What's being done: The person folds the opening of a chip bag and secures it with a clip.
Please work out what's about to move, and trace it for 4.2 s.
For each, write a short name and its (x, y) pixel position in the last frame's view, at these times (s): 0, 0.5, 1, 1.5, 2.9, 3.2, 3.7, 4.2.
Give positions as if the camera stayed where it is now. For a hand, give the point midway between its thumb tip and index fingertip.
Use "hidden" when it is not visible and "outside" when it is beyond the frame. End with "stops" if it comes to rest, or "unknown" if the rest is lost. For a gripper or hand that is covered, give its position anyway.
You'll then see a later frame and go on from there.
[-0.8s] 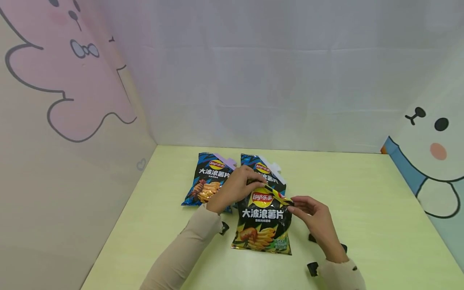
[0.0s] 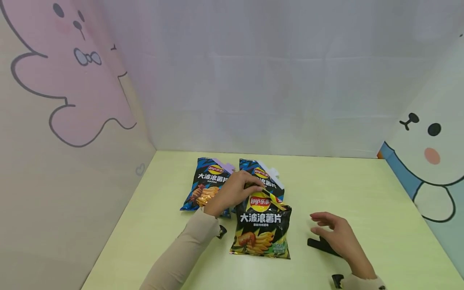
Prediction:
black bag clip: (324, 246) (325, 245) (325, 244) (326, 240) (289, 196) (282, 198) (278, 198) (275, 195)
right hand: (309, 221) (322, 236) (327, 241) (328, 240) (294, 197) (286, 197) (281, 197) (276, 195)

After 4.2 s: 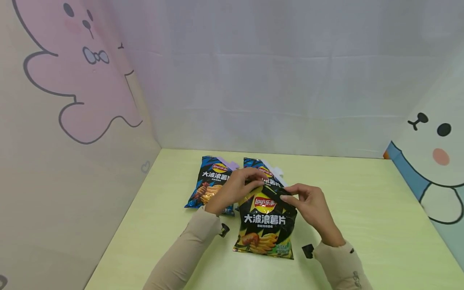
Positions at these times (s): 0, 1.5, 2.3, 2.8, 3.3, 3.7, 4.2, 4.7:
black and yellow chip bag: (265, 223) (265, 222) (267, 222) (271, 205) (282, 186) (295, 174) (311, 171) (320, 180)
black bag clip: (280, 194) (280, 194) (284, 192) (288, 180) (298, 160) (313, 150) (327, 148) (333, 157)
left hand: (264, 182) (252, 222) (257, 222) (260, 206) (267, 188) (278, 178) (296, 178) (306, 187)
right hand: (280, 194) (280, 191) (282, 195) (289, 197) (293, 195) (306, 185) (327, 179) (337, 187)

